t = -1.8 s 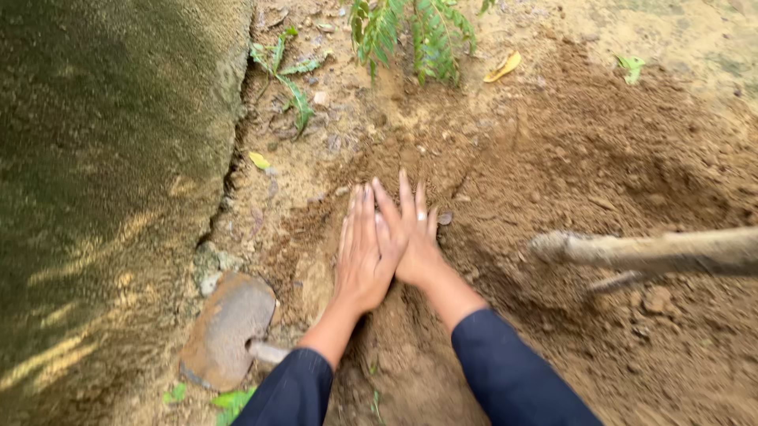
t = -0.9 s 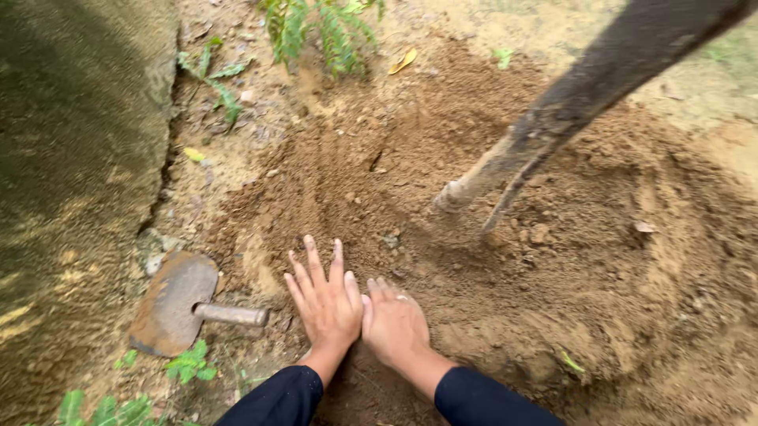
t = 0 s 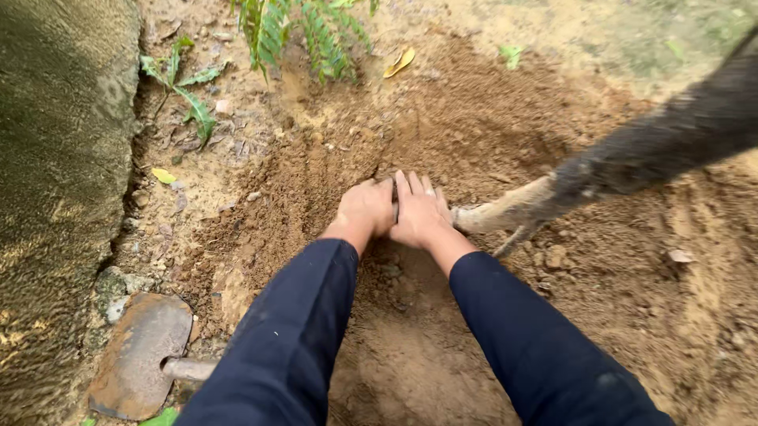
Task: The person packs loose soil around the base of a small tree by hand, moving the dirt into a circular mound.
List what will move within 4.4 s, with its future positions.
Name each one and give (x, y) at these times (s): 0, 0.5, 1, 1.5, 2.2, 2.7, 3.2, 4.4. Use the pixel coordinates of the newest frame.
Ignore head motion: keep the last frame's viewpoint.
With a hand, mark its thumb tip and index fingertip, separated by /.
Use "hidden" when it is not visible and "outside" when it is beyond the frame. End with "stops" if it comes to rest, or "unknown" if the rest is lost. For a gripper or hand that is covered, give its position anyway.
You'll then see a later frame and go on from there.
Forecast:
loose brown soil: (456, 243) (454, 265) (541, 250) (683, 177) (694, 199) (646, 187) (658, 195) (650, 209)
left hand: (394, 206)/(385, 191) (415, 311)/(395, 285) (560, 294)/(535, 274) outside (721, 206)/(719, 167) (725, 200)/(695, 181) (719, 200)/(695, 186) (740, 210)/(739, 177)
right hand: (393, 229)/(403, 171) (398, 325)/(410, 295) (564, 324)/(577, 301) outside outside/(752, 186) (742, 215)/(728, 193) (734, 233)/(720, 212) outside/(749, 199)

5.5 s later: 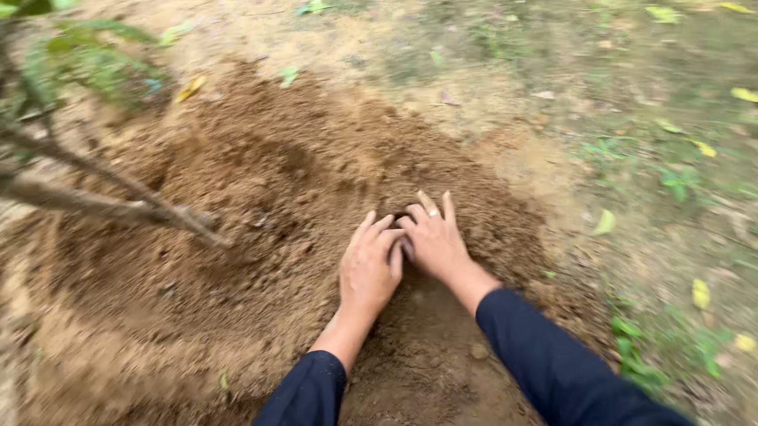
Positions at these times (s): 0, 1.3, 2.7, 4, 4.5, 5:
loose brown soil: (332, 237) (382, 202) (359, 216) (372, 217) (340, 242) (339, 242)
left hand: (396, 243)/(398, 231) (418, 242)/(418, 208) (397, 245)/(414, 233) (392, 217)/(395, 200) (307, 217)/(272, 206) (323, 254)/(298, 239)
right hand: (402, 235)/(401, 220) (457, 167)/(514, 121) (425, 262)/(425, 240) (562, 207)/(590, 190) (458, 232)/(509, 218) (420, 201)/(465, 171)

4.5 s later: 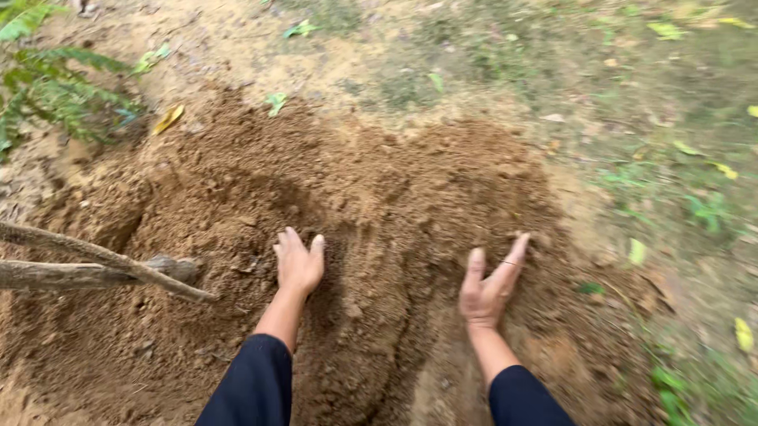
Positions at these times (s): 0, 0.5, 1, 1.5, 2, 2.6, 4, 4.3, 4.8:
loose brown soil: (355, 260) (354, 261) (331, 263) (297, 290) (281, 324) (268, 318) (272, 319) (233, 346) (185, 404)
left hand: (321, 235)/(285, 224) (338, 272)/(311, 257) (330, 301)/(322, 308) (315, 329)/(300, 311) (256, 389)/(180, 390) outside/(154, 407) (289, 357)/(266, 318) outside outside
right hand: (477, 250)/(528, 234) (437, 220)/(482, 188) (309, 211)/(315, 173) (351, 260)/(352, 230) (302, 343)/(303, 310) (312, 359)/(315, 328) (315, 352)/(320, 312) (270, 371)/(290, 320) outside

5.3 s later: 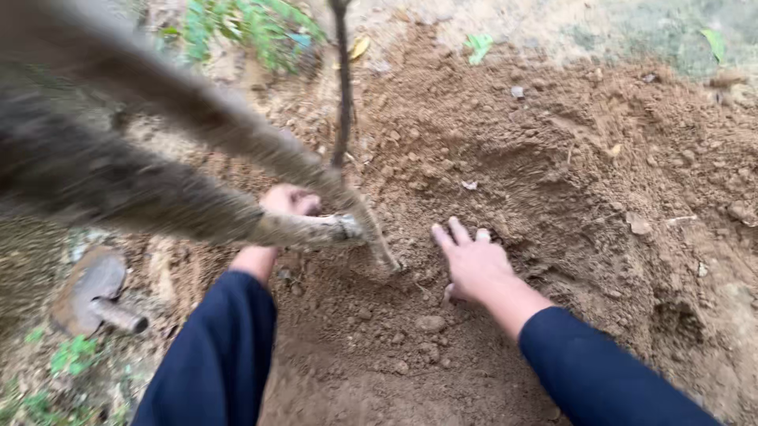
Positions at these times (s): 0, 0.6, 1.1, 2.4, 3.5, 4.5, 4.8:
loose brown soil: (426, 243) (435, 221) (413, 246) (520, 198) (553, 182) (486, 217) (496, 227)
left hand: (323, 201)/(324, 192) (344, 199)/(328, 190) (326, 271)/(314, 246) (517, 192)/(514, 156) (490, 191)/(448, 154) (456, 188)/(432, 176) (466, 212)/(429, 193)
right hand: (451, 300)/(437, 230) (450, 276)/(430, 225) (440, 281)/(424, 228) (651, 234)/(673, 211) (657, 142)/(752, 100) (594, 179)/(597, 146) (645, 218)/(633, 175)

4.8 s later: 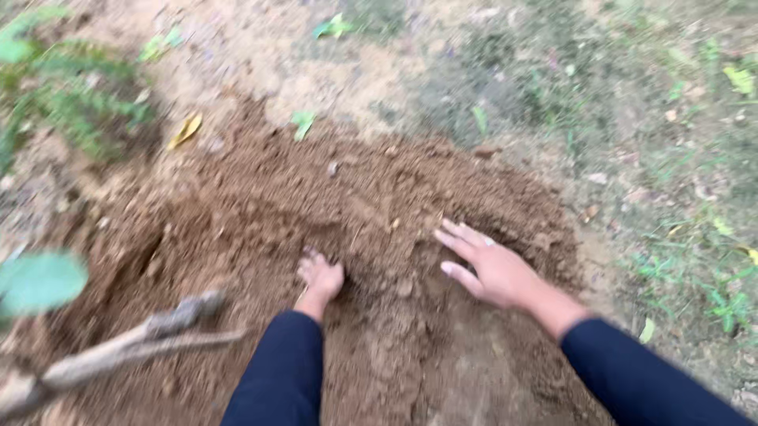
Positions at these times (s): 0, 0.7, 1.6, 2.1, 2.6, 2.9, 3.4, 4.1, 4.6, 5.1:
loose brown soil: (355, 278) (374, 242) (360, 240) (348, 229) (338, 223) (336, 214) (341, 216) (350, 194) (337, 207) (305, 212)
left hand: (339, 260)/(304, 245) (335, 259)/(310, 242) (330, 268)/(306, 246) (329, 262)/(315, 252) (320, 263)/(307, 247) (317, 252)/(299, 232) (341, 216)/(321, 212) (368, 188)/(341, 188) (284, 194)/(263, 192) (289, 206)/(239, 188)
right hand: (446, 268)/(439, 230) (473, 207)/(525, 172) (437, 239)/(483, 209) (388, 187)/(410, 134) (320, 157)/(328, 119) (468, 205)/(487, 180) (367, 169)/(391, 130) (405, 223)/(394, 207) (426, 138)/(468, 110) (281, 187)/(273, 122)

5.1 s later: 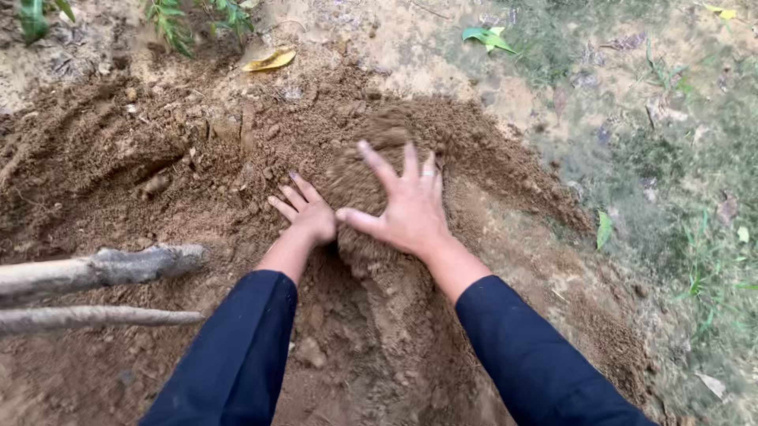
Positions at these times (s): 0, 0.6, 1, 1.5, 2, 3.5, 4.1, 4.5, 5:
loose brown soil: (355, 243) (333, 235) (349, 214) (363, 175) (336, 188) (339, 222) (337, 206) (328, 168) (321, 168)
left hand: (339, 218)/(295, 179) (349, 230)/(336, 223) (341, 229)/(327, 217) (349, 224)/(317, 194) (350, 174)/(327, 178) (321, 247)/(303, 242) (331, 233)/(318, 250) (318, 136)/(285, 133) (337, 141)/(297, 114)
right hand: (345, 222)/(364, 147) (331, 221)/(342, 153) (343, 206)/(356, 142) (496, 156)/(529, 100) (340, 110)/(335, 60) (455, 278)/(408, 199) (427, 149)/(444, 85) (324, 120)/(309, 69) (318, 119)/(293, 71)

